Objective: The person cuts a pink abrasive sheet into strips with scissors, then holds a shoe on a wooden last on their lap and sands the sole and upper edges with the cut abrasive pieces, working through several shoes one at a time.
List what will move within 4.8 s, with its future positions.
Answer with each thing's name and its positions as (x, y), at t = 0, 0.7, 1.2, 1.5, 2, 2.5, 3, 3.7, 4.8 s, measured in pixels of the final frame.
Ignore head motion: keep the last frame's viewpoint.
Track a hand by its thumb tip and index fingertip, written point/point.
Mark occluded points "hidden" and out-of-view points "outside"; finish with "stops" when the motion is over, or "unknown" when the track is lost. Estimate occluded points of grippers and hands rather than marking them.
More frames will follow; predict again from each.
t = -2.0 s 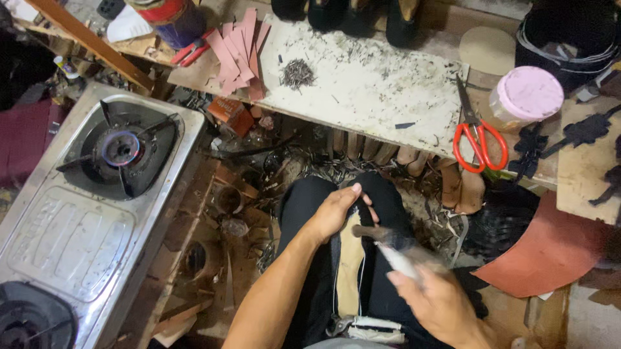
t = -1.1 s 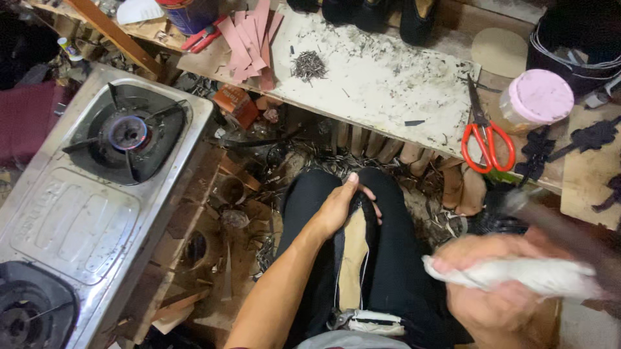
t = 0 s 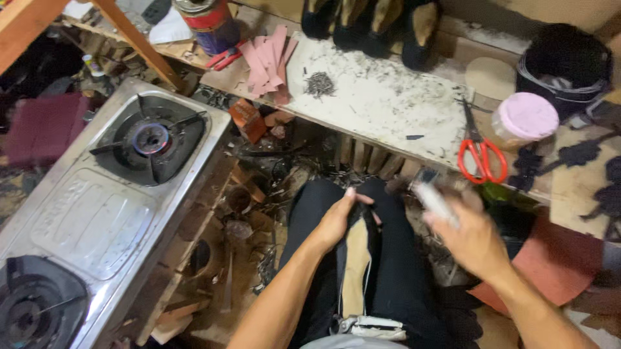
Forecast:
hammer with white wrapped handle: (437, 204) (462, 165) stops
black shoe on wooden last: (356, 260) (338, 268) (324, 242) (372, 267) (348, 275) (363, 293) (369, 292) (373, 296) (381, 295)
left hand: (349, 188)/(372, 204) (319, 223)/(336, 220) (276, 189)/(304, 182) (317, 194)/(340, 180) (311, 209)/(344, 213) (370, 313)/(362, 235) (358, 297)/(363, 236) (363, 267)/(373, 244) (377, 255)/(386, 243)
right hand: (432, 221)/(439, 207) (378, 326)/(368, 306) (415, 324)/(405, 305) (409, 289)/(388, 262) outside/(380, 337) (365, 289)/(368, 232) (384, 282)/(382, 245) (390, 265)/(392, 255) (402, 267)/(397, 259)

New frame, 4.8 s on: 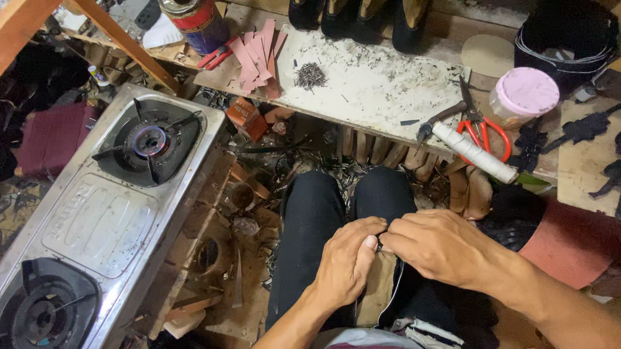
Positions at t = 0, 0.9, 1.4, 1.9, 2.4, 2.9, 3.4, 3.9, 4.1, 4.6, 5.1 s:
black shoe on wooden last: (376, 281) (377, 282) (371, 279) (345, 265) (359, 271) (362, 277) (375, 286) (374, 275) (388, 265) (368, 224) (355, 210)
pincers with white wrapped handles: (425, 334) (425, 334) (425, 334) (425, 334) (429, 328) (495, 325) (429, 303) (425, 270) (425, 274) (412, 272) (379, 243)
left hand: (371, 241)/(381, 228) (389, 286)/(380, 226) (380, 277)/(371, 224) (347, 247)/(339, 204) (341, 211)/(359, 223) (343, 214)/(361, 228) (365, 227)/(378, 240) (388, 273)/(378, 219) (395, 295)/(382, 223) (343, 260)/(349, 217) (341, 233)/(345, 209)
right hand: (398, 253)/(392, 244) (387, 281)/(385, 223) (384, 273)/(372, 232) (403, 310)/(405, 280) (432, 328)/(429, 299) (479, 338)/(452, 258) (419, 306)/(405, 304) (416, 289)/(415, 296) (415, 282)/(410, 286) (407, 279)/(398, 281) (369, 250)/(367, 241)

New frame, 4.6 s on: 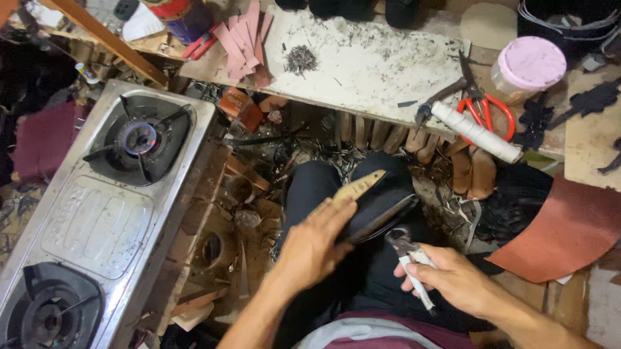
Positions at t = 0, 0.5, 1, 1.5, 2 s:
black shoe on wooden last: (367, 211) (352, 198) stops
pincers with white wrapped handles: (411, 262) (376, 235) (370, 221) (362, 212) (389, 203)
left hand: (343, 250)/(346, 206) (340, 222)/(342, 197) (340, 225)/(346, 200) (348, 206)/(346, 179) (344, 207)/(345, 178)
right hand: (410, 266)/(401, 268) (370, 238)/(367, 228) (382, 243)/(381, 233) (381, 242)/(381, 233) (390, 228)/(388, 219)

